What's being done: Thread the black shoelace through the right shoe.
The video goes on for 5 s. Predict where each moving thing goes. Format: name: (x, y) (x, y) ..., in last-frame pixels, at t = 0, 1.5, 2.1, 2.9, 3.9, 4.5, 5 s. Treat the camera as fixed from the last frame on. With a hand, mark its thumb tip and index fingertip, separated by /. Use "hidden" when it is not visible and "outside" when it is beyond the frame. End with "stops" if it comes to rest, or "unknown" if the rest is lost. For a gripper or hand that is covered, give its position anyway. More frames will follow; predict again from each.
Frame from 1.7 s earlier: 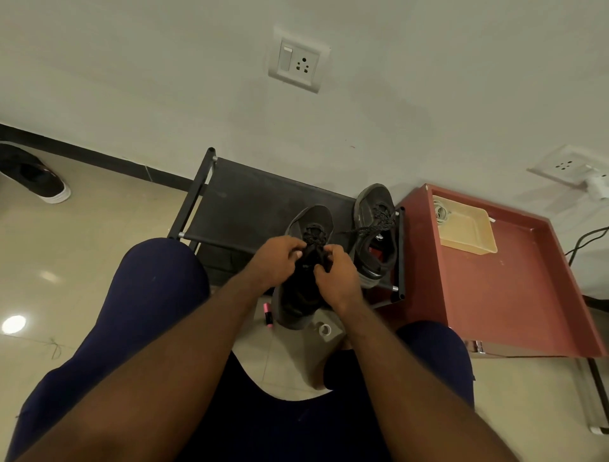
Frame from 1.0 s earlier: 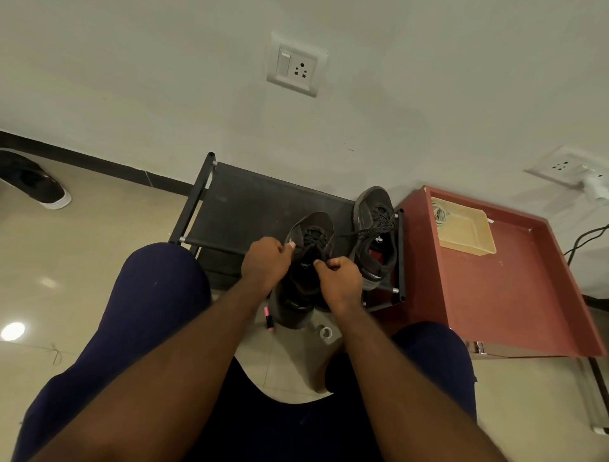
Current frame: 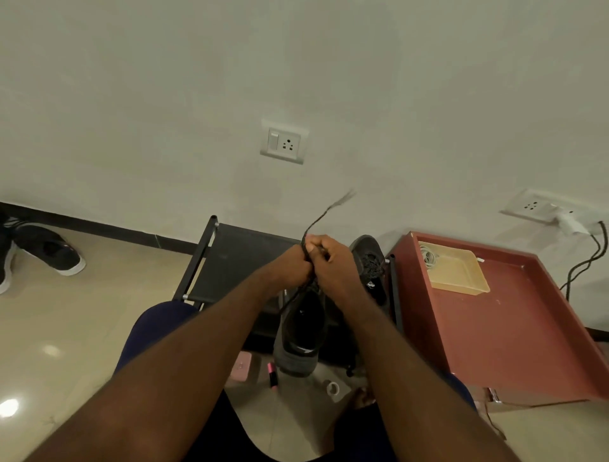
black shoelace: (307, 249) (308, 259) (303, 284) (311, 281) (314, 283) (310, 279) (310, 279)
left hand: (314, 268)/(324, 270) (293, 230)/(302, 239) (228, 256)/(228, 250) (300, 278)/(299, 286) (300, 302)/(298, 299) (295, 303)/(309, 275) (293, 302)/(303, 279)
right hand: (311, 245)/(305, 240) (319, 258)/(320, 269) (358, 300)/(356, 309) (325, 286)/(322, 290) (321, 307)/(321, 299) (317, 309)/(317, 280) (316, 309)/(315, 279)

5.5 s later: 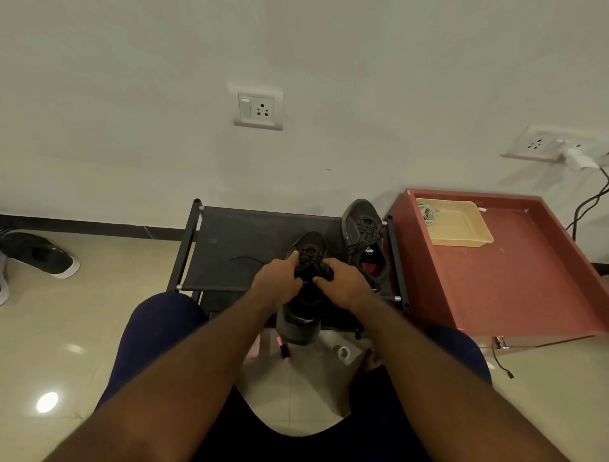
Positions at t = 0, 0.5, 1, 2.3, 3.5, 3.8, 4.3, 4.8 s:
black shoelace: (309, 260) (325, 232) (307, 252) (317, 248) (312, 249) (314, 250) (305, 251) (308, 258)
left hand: (300, 277)/(297, 252) (328, 239)/(323, 215) (311, 227)/(305, 226) (308, 252)/(314, 255) (308, 248)/(314, 246) (314, 249)/(305, 224) (280, 245)/(289, 237) (264, 253)/(275, 246)
right hand: (314, 279)/(322, 264) (336, 223)/(327, 214) (306, 256)/(301, 253) (321, 243)/(318, 247) (315, 257)/(318, 266) (319, 247)/(316, 252) (319, 253)/(319, 258) (338, 258)/(338, 263)

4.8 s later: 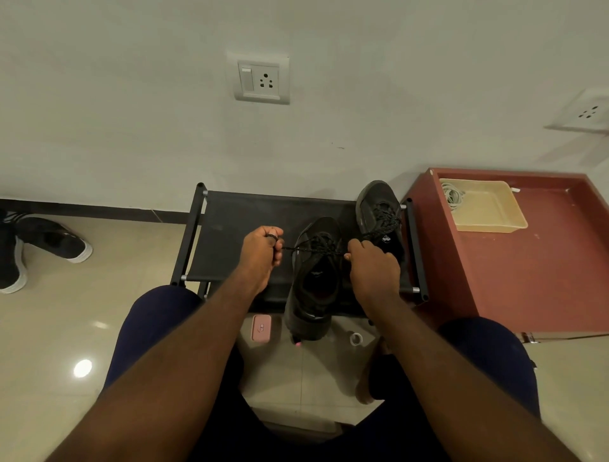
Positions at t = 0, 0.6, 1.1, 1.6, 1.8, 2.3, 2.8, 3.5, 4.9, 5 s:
black lace-up shoe: (314, 278) (314, 278) (316, 270) (301, 228) (296, 231) (300, 222) (296, 216) (297, 230) (282, 310) (284, 300)
black lace-up shoe: (381, 229) (381, 229) (381, 234) (350, 231) (346, 231) (350, 221) (350, 220) (348, 234) (330, 324) (329, 312)
black shoelace: (318, 249) (298, 205) stops
left hand: (270, 243)/(282, 236) (292, 262)/(297, 257) (321, 319)/(323, 305) (303, 280)/(309, 270) (297, 276)/(301, 262) (300, 268)/(298, 258) (296, 260)/(293, 248) (290, 268)/(289, 253) (291, 346)/(292, 333) (287, 335)/(289, 327)
right hand: (351, 249)/(351, 255) (378, 248)/(375, 246) (373, 286)/(369, 254) (354, 282)/(348, 252) (345, 283)/(342, 253) (345, 268)/(355, 265) (338, 263)/(349, 261) (333, 275)/(345, 272) (326, 356)/(332, 358) (326, 344)/(331, 346)

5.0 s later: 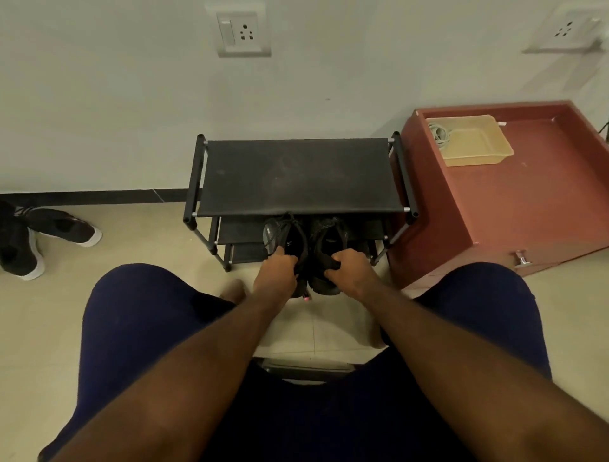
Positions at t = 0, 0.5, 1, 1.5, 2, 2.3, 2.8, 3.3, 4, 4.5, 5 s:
black lace-up shoe: (286, 245) (287, 232) (286, 229) (286, 226) stops
black lace-up shoe: (329, 250) (319, 229) (318, 229) (317, 225) stops
left hand: (293, 271)/(293, 265) (293, 245)/(292, 235) (281, 227)/(267, 225) (282, 225)/(281, 228) (284, 220)/(281, 219) (282, 219)/(280, 216) (286, 216)/(285, 215) (287, 215)/(286, 215) (280, 270)/(275, 273) (280, 292)/(271, 287) (275, 290)/(259, 285)
right hand: (329, 275)/(334, 277) (322, 248)/(322, 243) (324, 219)/(334, 229) (323, 223)/(328, 220) (323, 219)/(329, 217) (322, 221)/(330, 217) (322, 219)/(328, 217) (322, 220)/(326, 217) (302, 277)/(307, 285) (303, 285)/(311, 288) (301, 292)/(312, 287)

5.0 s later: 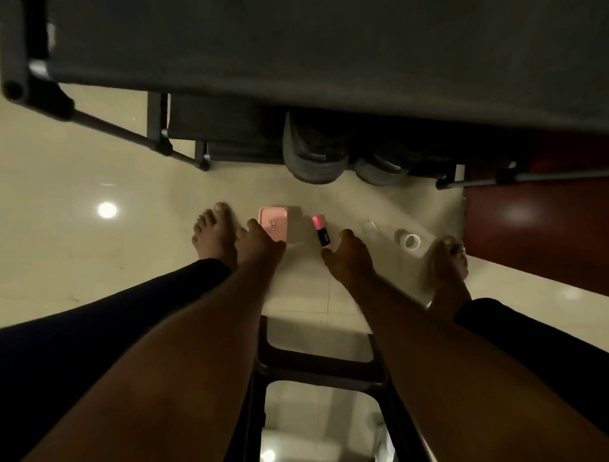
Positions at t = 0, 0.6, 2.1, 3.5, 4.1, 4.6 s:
pink and black highlighter: (322, 231) (321, 224) (581, 293) outside outside outside
small white tape roll: (411, 242) (411, 242) (604, 247) outside outside outside
left hand: (281, 242)/(255, 227) (331, 227)/(308, 214) (521, 324)/(574, 335) outside outside outside
right hand: (322, 249)/(340, 239) (363, 243)/(372, 225) outside/(555, 272) outside unknown

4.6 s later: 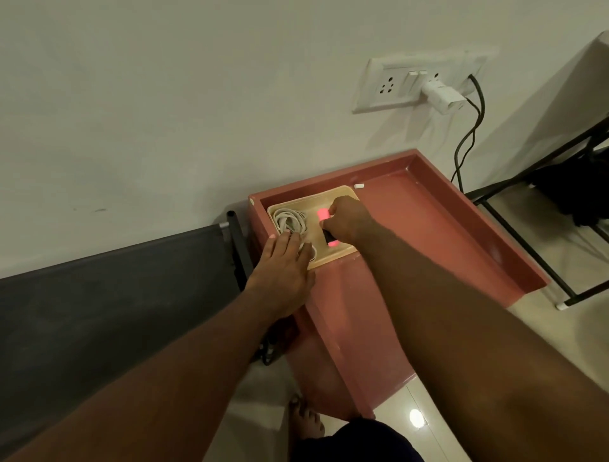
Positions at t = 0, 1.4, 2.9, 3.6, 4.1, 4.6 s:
pink and black highlighter: (327, 228) (316, 221) stops
left hand: (316, 266)/(313, 240) (311, 261)/(308, 232) (312, 264)/(305, 233) outside outside outside
right hand: (327, 226)/(334, 227) (330, 231)/(339, 226) (329, 239)/(361, 221) (123, 434)/(154, 403) outside outside

